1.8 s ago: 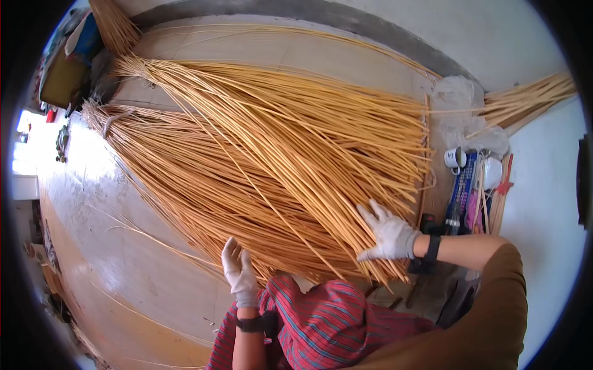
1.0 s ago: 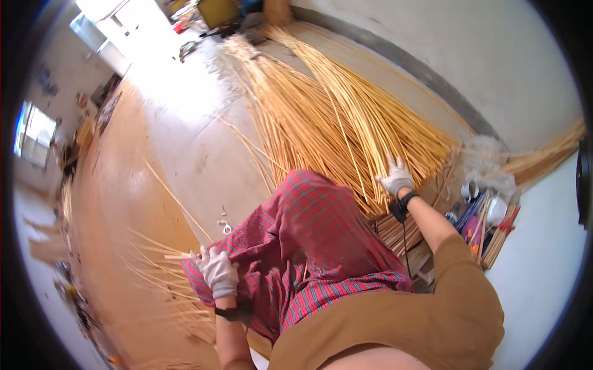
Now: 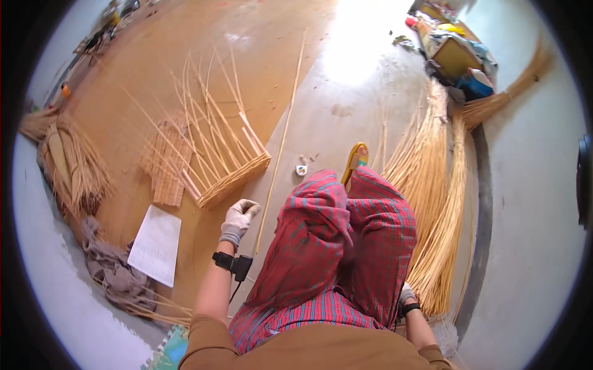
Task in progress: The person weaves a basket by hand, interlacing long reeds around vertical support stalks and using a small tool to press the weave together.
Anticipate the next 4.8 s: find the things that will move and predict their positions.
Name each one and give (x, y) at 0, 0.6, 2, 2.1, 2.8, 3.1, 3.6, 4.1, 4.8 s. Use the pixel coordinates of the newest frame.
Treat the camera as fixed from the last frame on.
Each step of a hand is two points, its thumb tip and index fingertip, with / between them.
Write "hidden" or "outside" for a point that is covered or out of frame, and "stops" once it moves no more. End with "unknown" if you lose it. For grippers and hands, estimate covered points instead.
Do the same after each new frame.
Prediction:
long single reed: (282, 148) (288, 131) (367, 198) (407, 173) (385, 261) (376, 265) stops
left hand: (259, 208)/(257, 206) (269, 220)/(263, 214) (186, 226)/(192, 220) (213, 229)/(208, 232) (269, 299)/(265, 281) (310, 183)/(294, 132) (301, 136)/(288, 91) (296, 136)/(283, 95) (296, 136)/(281, 96)
right hand: (390, 286)/(389, 282) (388, 273)/(389, 270) (515, 226)/(502, 206) (505, 227)/(491, 203) (420, 220)/(423, 197) (419, 183)/(439, 161) (411, 161)/(429, 135) (402, 160)/(415, 135) (400, 158)/(412, 136)

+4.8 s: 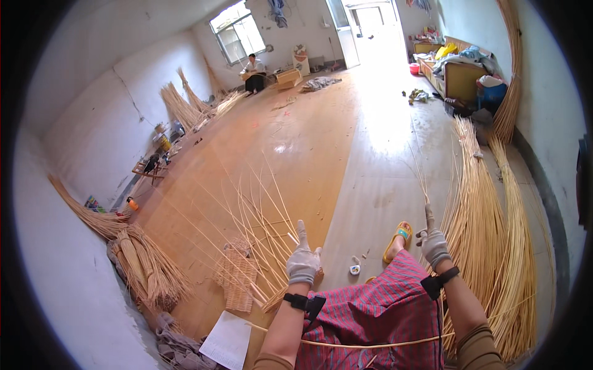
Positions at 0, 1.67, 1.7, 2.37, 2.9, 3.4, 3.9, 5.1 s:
long single reed: (380, 346) (384, 365) (383, 366) (403, 363) (426, 360) stops
partly woven basket with upright stalks: (281, 289) (281, 289) (281, 289) (291, 251) (323, 228) (317, 262) (342, 252) (377, 310)
blue and white tape measure: (355, 269) (355, 269) (355, 269) (355, 269) (355, 269) (361, 272) (373, 302) hidden
left hand: (319, 251)/(295, 223) (291, 292)/(283, 274) (293, 298)/(286, 278) (274, 259)/(265, 250) (301, 256)/(293, 247) (290, 279)/(284, 263) (321, 270)/(322, 258) (373, 322)/(377, 318)
right hand: (426, 232)/(429, 206) outside/(373, 361) outside/(373, 361) outside/(374, 367) (382, 247)/(378, 245) (359, 283)/(358, 276) (370, 315)/(364, 306) (404, 336)/(402, 330)

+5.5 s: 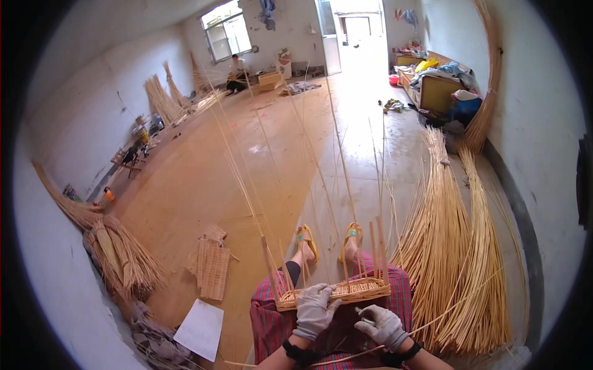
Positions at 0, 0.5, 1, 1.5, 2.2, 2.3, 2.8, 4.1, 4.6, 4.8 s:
blue and white tape measure: hidden (365, 317) (398, 321) (399, 316) (403, 315) (403, 315) (405, 315) (400, 298) (393, 315) (395, 313)
left hand: (345, 303)/(337, 290) (358, 308)/(357, 309) (390, 267)/(380, 256) (386, 274)/(394, 263) (383, 269)/(398, 268) (384, 272)/(397, 269) (384, 277)/(392, 268) (387, 293)/(399, 273) (372, 273)/(384, 259) (372, 269)/(390, 258)
right hand: (356, 324)/(363, 313) (367, 321)/(372, 306) (402, 308)/(394, 314) (400, 301)/(393, 306) (407, 298)/(400, 306) (406, 299)/(400, 305) (408, 298)/(400, 305) (398, 284)/(391, 292) (390, 298)/(385, 305) (390, 297)/(385, 304)

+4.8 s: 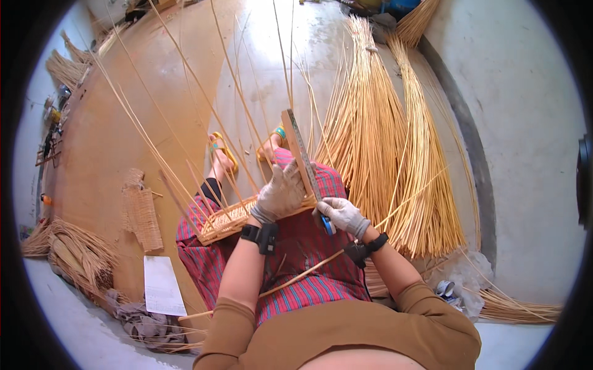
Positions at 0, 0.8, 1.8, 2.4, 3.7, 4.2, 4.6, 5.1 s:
blue and white tape measure: (328, 224) (322, 227) (324, 224) (321, 226) (321, 228) (329, 221) (333, 225) (319, 231)
left hand: (287, 173)/(305, 158) (280, 167)/(304, 159) (265, 222)/(262, 205) (267, 223)/(260, 206) (271, 224)/(256, 206) (277, 221)/(258, 201) (270, 229)/(264, 217) (265, 225)/(260, 209)

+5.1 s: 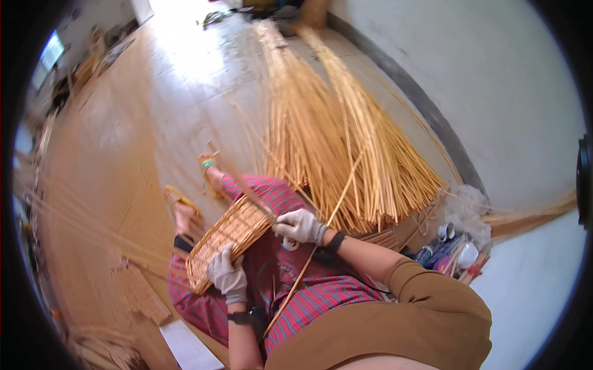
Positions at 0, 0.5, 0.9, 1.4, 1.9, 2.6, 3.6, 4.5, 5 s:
long single reed: (315, 248) (315, 248) (315, 248) (320, 215) (254, 185) (277, 180) (290, 190) (295, 194) (302, 192)
partly woven basket with upright stalks: (230, 242) (222, 252) (222, 249) stops
blue and white tape measure: (290, 242) (283, 247) (292, 245) (316, 268) stops
long single reed: hidden hidden hidden (364, 133) (335, 115) (208, 78) (242, 135) (238, 80) (264, 70)
left hand: (241, 258)/(229, 246) (226, 261)/(220, 251) (230, 259)/(218, 244) (293, 291)/(290, 275) (263, 269)/(261, 259) (273, 271)/(271, 261) (289, 272)/(285, 258) (273, 263)/(274, 256) (267, 259)/(272, 257)
right hand: (275, 228)/(276, 230) (268, 233)/(270, 236) (274, 236)/(272, 238) (369, 197)/(381, 183) (351, 182)/(339, 180) (260, 203)/(251, 206) (286, 184)/(279, 191) (282, 185)/(276, 196) (290, 185)/(282, 197)

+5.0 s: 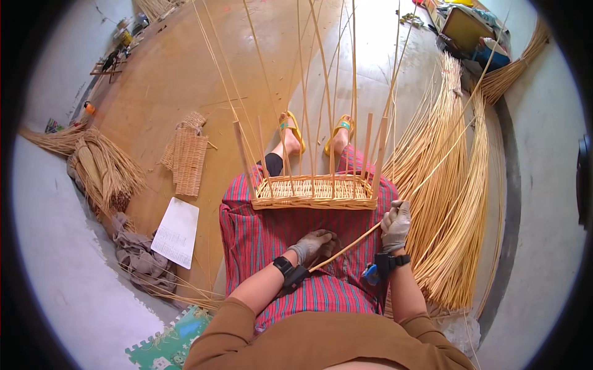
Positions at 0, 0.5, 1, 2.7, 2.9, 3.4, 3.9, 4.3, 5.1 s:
long single reed: (463, 111) (445, 95) (436, 98) (395, 114) (428, 94) (427, 102) (425, 105) (425, 103) (424, 98)
right hand: (408, 202)/(394, 204) (398, 201)/(385, 205) (388, 203)/(386, 199) (396, 196)/(386, 196) (400, 198)/(387, 198) (398, 198)/(386, 198) (398, 198)/(386, 197) (398, 198)/(386, 198) (394, 196)/(383, 198)

